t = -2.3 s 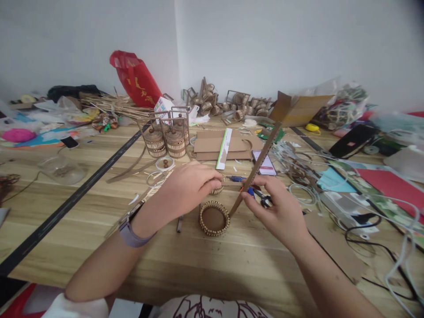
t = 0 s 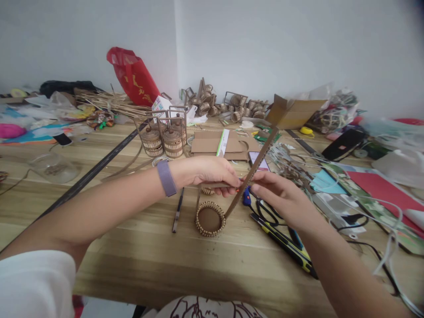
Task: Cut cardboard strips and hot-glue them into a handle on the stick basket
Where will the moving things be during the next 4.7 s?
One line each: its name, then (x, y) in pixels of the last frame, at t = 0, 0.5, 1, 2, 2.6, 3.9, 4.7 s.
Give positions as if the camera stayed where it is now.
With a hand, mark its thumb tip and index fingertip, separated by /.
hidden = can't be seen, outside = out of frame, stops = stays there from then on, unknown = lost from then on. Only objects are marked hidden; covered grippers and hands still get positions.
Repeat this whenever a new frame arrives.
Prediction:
left hand: (242, 189)/(237, 192) (243, 186)/(238, 191) (242, 188)/(238, 190) (238, 189)/(236, 192) (239, 189)/(234, 191) (243, 193)/(234, 195) (246, 202)/(241, 199)
right hand: (246, 187)/(241, 183) (239, 182)/(242, 190) (242, 187)/(241, 192) (239, 192)/(238, 192) (240, 193)/(237, 194) (236, 192)/(237, 197) (240, 194)/(243, 204)

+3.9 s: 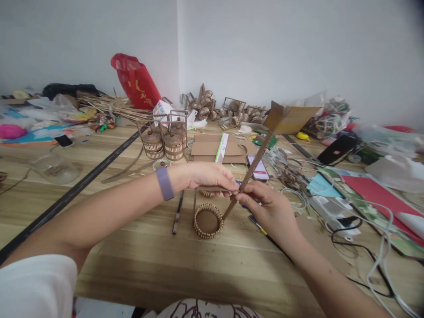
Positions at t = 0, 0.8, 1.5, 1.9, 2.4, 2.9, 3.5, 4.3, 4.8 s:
left hand: (242, 193)/(234, 196) (246, 203)/(240, 200) (249, 197)/(242, 205) (250, 196)/(240, 205) (250, 197)/(239, 202) (243, 188)/(230, 198) (239, 195)/(231, 198) (238, 196)/(235, 197) (241, 195)/(230, 198)
right hand: (236, 193)/(237, 198) (240, 195)/(242, 204) (239, 193)/(243, 204) (239, 193)/(241, 198) (238, 196)/(239, 202) (239, 196)/(239, 197) (237, 195)/(237, 195) (236, 197)/(238, 196) (250, 202)/(250, 199)

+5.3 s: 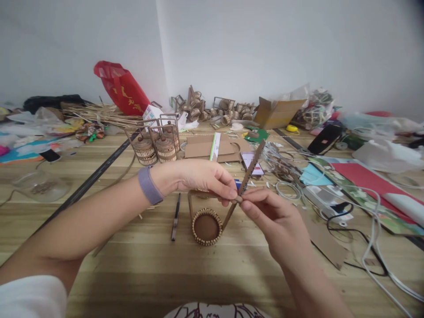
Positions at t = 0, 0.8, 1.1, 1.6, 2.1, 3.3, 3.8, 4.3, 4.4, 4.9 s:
left hand: (237, 201)/(230, 203) (238, 204)/(231, 207) (237, 207)/(228, 210) (238, 208)/(228, 211) (237, 204)/(223, 208) (233, 194)/(224, 202) (199, 172)/(198, 174) (233, 193)/(232, 197) stops
right hand: (240, 202)/(242, 205) (235, 209)/(247, 209) (233, 213)/(246, 207) (235, 215)/(248, 208) (233, 206)/(231, 199) (228, 204)/(230, 206) (231, 198)/(235, 200) (233, 200)/(234, 198) (233, 200)/(234, 199) (232, 202)/(234, 201)

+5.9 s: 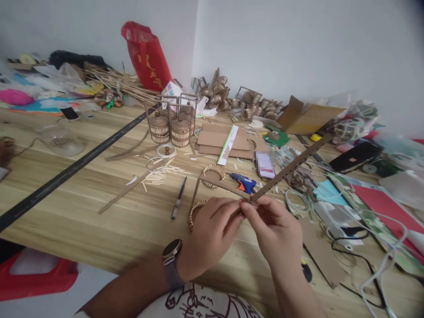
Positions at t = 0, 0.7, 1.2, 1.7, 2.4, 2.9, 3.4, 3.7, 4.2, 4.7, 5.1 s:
round stick basket with cardboard handle strips: (202, 217) (203, 222) (202, 219) (204, 217) (206, 217) (199, 213) (198, 212) (207, 214) (213, 211) (217, 208) (214, 206)
left hand: (241, 215)/(246, 205) (232, 210)/(238, 207) (245, 205)/(247, 205) (246, 207)/(248, 207) (244, 211)/(242, 214) (234, 219)/(240, 218) (233, 224)/(238, 224) (222, 216)/(226, 217) (221, 205)/(224, 206) (219, 206)/(224, 204) (220, 208)/(225, 206)
right hand: (243, 204)/(245, 205) (242, 202)/(245, 201) (244, 203)/(248, 203) (245, 203)/(247, 204) (242, 208)/(247, 214) (239, 216)/(241, 215) (238, 220)/(236, 217) (275, 206)/(272, 207) (279, 222)/(274, 222) (279, 211)/(276, 214) (272, 214)/(268, 206)

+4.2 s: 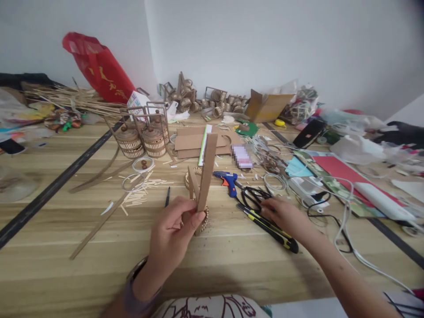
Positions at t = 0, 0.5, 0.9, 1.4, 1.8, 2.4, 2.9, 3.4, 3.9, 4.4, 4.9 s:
round stick basket with cardboard handle strips: (196, 219) (200, 214) (197, 213) (191, 216) (187, 218) (176, 217) (177, 216) (183, 214) stops
black-handled scissors: (254, 198) (256, 197) (252, 195) (259, 188) (280, 176) (217, 213) (220, 210) (225, 208) (231, 210) (234, 211) (250, 195)
left hand: (202, 211)/(206, 211) (202, 212)/(206, 209) (203, 214)/(207, 210) (205, 212)/(208, 212) (207, 213)/(210, 217) (210, 211)/(212, 213) (211, 210)/(213, 214) (209, 213)/(215, 215) (209, 215)/(215, 218) (210, 215)/(216, 219) (211, 214)/(213, 217)
right hand: (264, 207)/(260, 208) (262, 197)/(260, 200) (257, 201)/(253, 195) (257, 191)/(262, 179) (269, 174)/(278, 165) (245, 212)/(239, 200) (246, 210)/(238, 198) (245, 202)/(242, 204) (238, 213)/(237, 208) (238, 212)/(237, 209) (239, 197)/(244, 196)

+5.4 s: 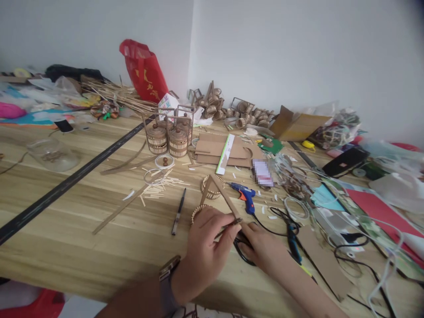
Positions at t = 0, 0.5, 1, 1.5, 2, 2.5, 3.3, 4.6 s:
round stick basket with cardboard handle strips: (205, 221) (209, 224) (217, 229) (227, 236) (224, 239) (211, 236) (204, 238) (202, 237)
left hand: (235, 223)/(238, 227) (241, 226)/(249, 216) (258, 229)/(259, 215) (248, 205)/(258, 202) (251, 216)/(251, 213) (237, 234)/(240, 227) (250, 217)/(250, 215) (240, 229)/(242, 224)
right hand: (243, 238)/(236, 232) (246, 220)/(242, 221) (250, 223)/(245, 224) (243, 221)/(238, 219) (238, 229)/(238, 222) (243, 225)/(239, 223) (242, 218)/(235, 216) (260, 233)/(250, 228)

